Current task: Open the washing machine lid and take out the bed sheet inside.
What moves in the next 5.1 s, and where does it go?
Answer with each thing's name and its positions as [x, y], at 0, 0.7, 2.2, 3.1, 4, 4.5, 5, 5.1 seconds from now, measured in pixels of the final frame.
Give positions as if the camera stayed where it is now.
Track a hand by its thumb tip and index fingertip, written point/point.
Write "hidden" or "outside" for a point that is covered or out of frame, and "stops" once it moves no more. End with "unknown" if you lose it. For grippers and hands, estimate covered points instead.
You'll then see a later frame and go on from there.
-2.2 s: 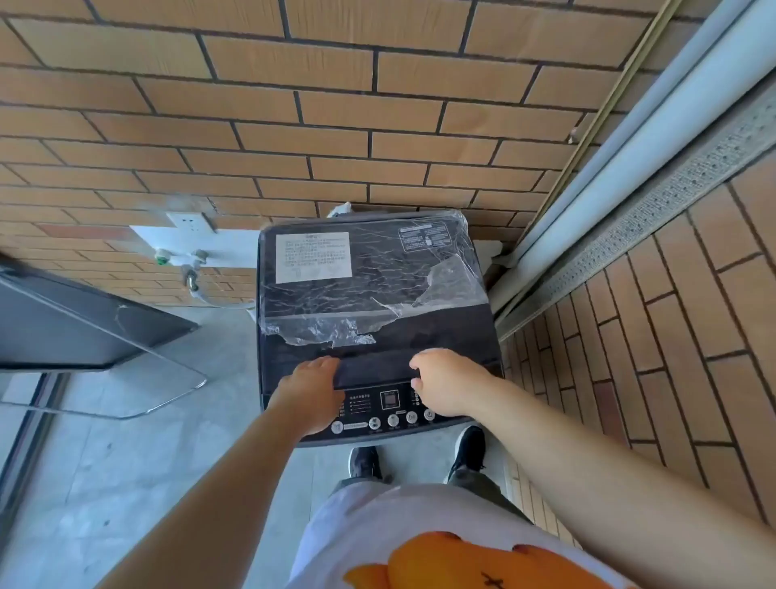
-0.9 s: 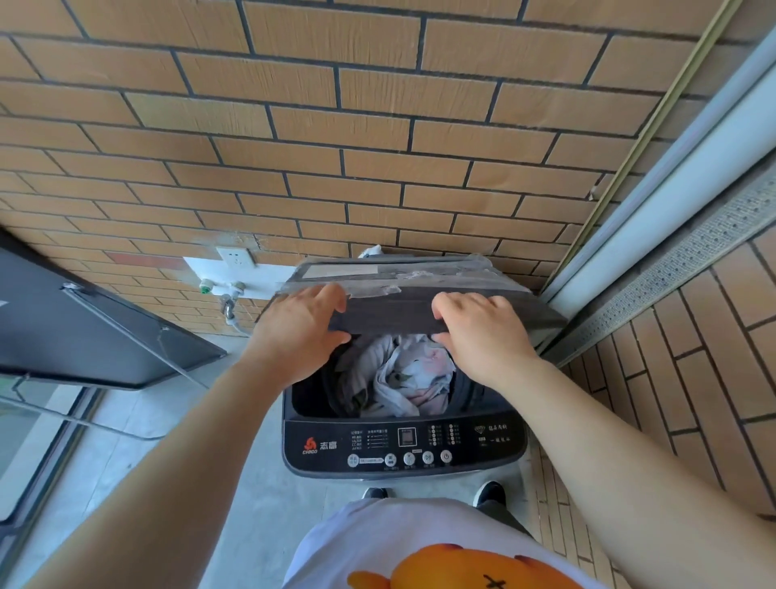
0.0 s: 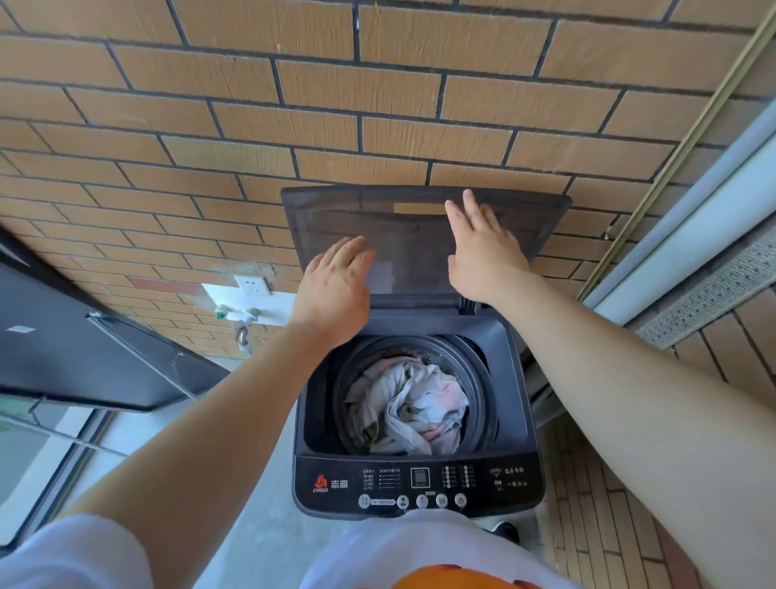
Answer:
dark translucent washing machine lid: [418, 243] [420, 246] [573, 232] stops
pale floral bed sheet: [406, 404] [406, 404] [406, 404] [406, 398] [455, 368] [446, 358] [452, 365] [451, 364]
left hand: [359, 289]/[368, 251] [349, 286]/[368, 240] [366, 442]/[362, 458] [367, 442]/[362, 457] [423, 330]/[424, 358] [447, 277]/[453, 276] [442, 275]/[447, 285] [430, 272]/[433, 287]
right hand: [459, 259]/[451, 198] [444, 363]/[437, 320] [436, 434]/[432, 436] [423, 405]/[424, 399] [496, 302]/[474, 269] [522, 278]/[522, 293] [499, 269]/[499, 284] [504, 260]/[517, 290]

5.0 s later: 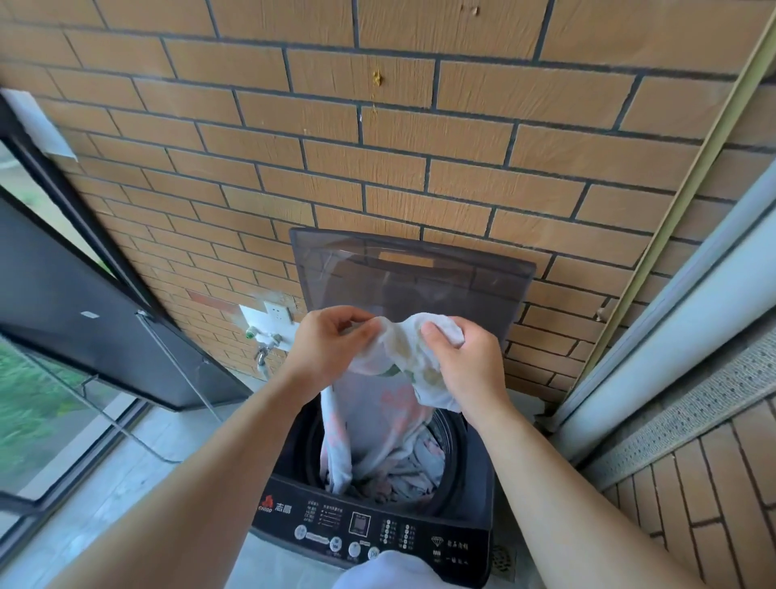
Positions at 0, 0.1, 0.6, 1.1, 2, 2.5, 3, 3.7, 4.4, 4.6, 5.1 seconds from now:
pale floral bed sheet: [386, 407] [386, 406] [384, 406] [384, 415] [393, 416] [388, 416] [388, 431] [378, 420] [383, 422] [384, 414] [387, 426]
left hand: [376, 320]/[378, 329] [366, 316]/[366, 329] [350, 335]/[359, 329] [340, 367]/[346, 361] [338, 380]/[335, 392] [330, 377]/[334, 381] [354, 382]/[363, 349] [360, 339]/[363, 335] [346, 330]/[350, 334] [320, 365]/[344, 338] [334, 341]/[341, 341]
right hand: [430, 323]/[429, 337] [436, 316]/[447, 346] [439, 309]/[434, 316] [381, 326]/[405, 354] [381, 333]/[415, 347] [378, 358]/[385, 353] [370, 419]/[382, 404] [367, 396]/[373, 390] [367, 404]/[392, 392] [381, 374]/[389, 364] [356, 416]/[363, 390]

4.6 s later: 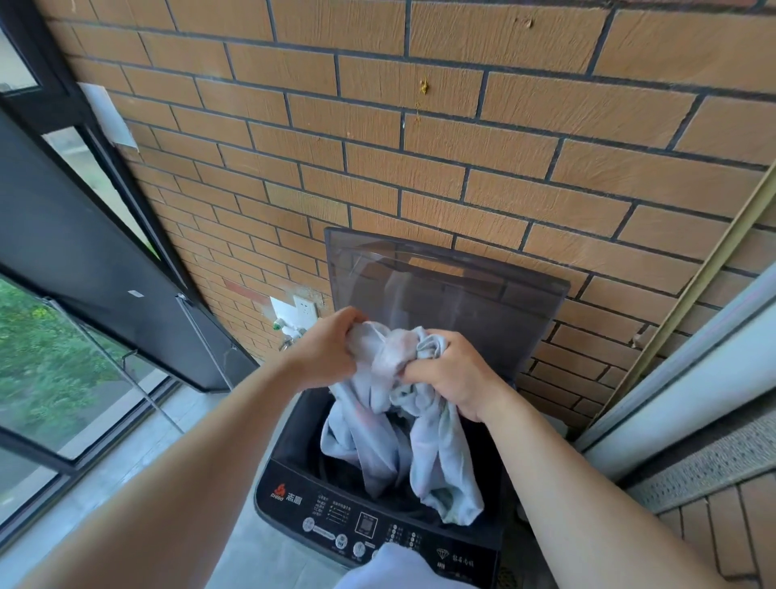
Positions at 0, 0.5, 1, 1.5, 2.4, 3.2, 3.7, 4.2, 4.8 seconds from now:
pale floral bed sheet: [400, 419] [403, 431] [401, 425] [406, 428] [409, 425] [411, 430] [410, 437] [411, 430] [407, 439]
left hand: [342, 364]/[368, 339] [358, 341]/[365, 342] [343, 365]/[349, 371] [353, 375]/[355, 378] [362, 370]/[350, 384] [359, 404]/[349, 399] [379, 315]/[384, 325] [348, 381]/[389, 341] [369, 322]/[393, 320]
right hand: [401, 379]/[410, 369] [373, 417]/[382, 393] [376, 384]/[390, 350] [395, 382]/[391, 365] [405, 368]/[406, 347] [400, 390]/[408, 370] [394, 417]/[390, 380] [399, 388]/[407, 367] [383, 415]/[383, 397]

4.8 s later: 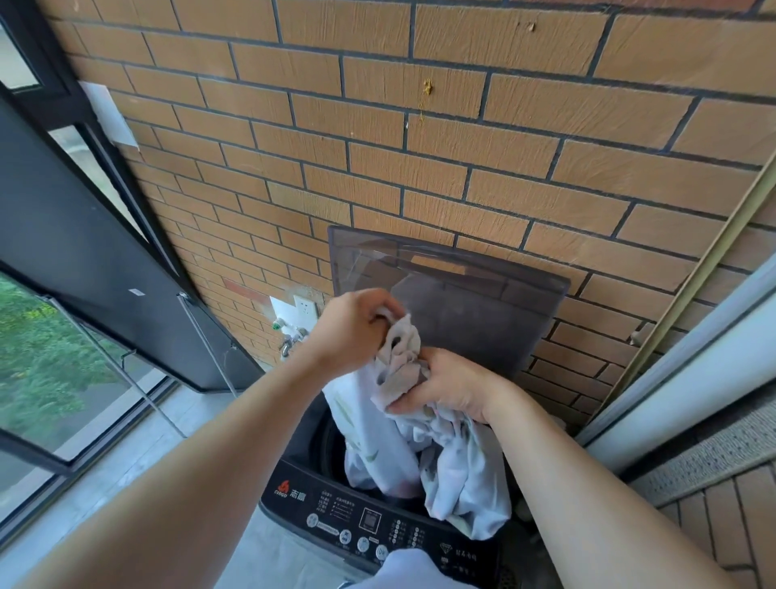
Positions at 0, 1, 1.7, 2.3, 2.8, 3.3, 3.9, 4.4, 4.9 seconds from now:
pale floral bed sheet: [415, 431] [423, 420] [423, 413] [395, 380] [369, 277] [291, 249] [163, 291] outside outside
left hand: [375, 317]/[399, 316] [378, 362]/[377, 370] [396, 318]/[413, 302] [378, 230]/[352, 256] [359, 200]/[332, 130] [229, 113]/[209, 98] [17, 128]/[59, 135] outside outside/[29, 354]
right hand: [391, 408]/[390, 391] [406, 371]/[412, 363] [407, 367]/[402, 342] [359, 300]/[356, 276] [282, 77]/[272, 57] outside [10, 21]/[10, 92] [47, 415]/[41, 398] outside

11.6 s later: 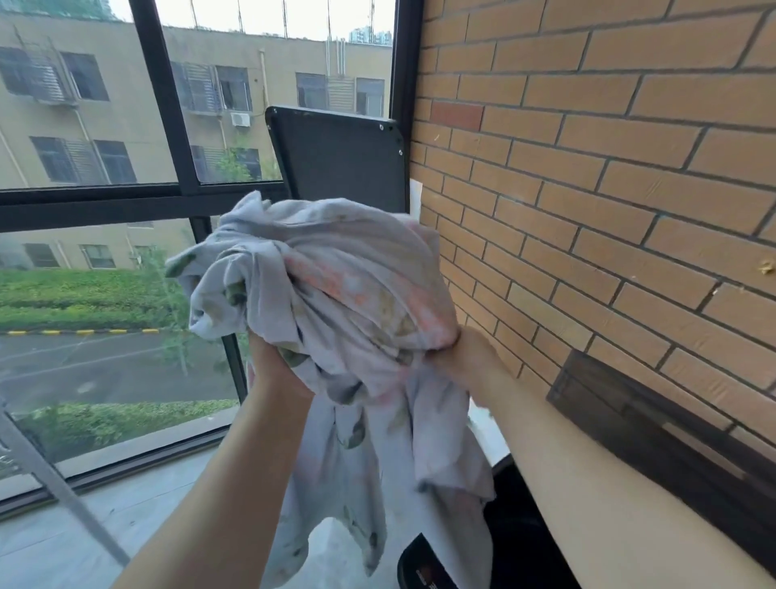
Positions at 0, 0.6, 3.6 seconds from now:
dark translucent washing machine lid: [667, 449] [667, 449] outside
pale floral bed sheet: [352, 340] [312, 352] hidden
left hand: [263, 307]/[286, 301] [249, 315]/[263, 306] unknown
right hand: [423, 354]/[428, 349] [397, 380]/[425, 334] outside/[550, 576]

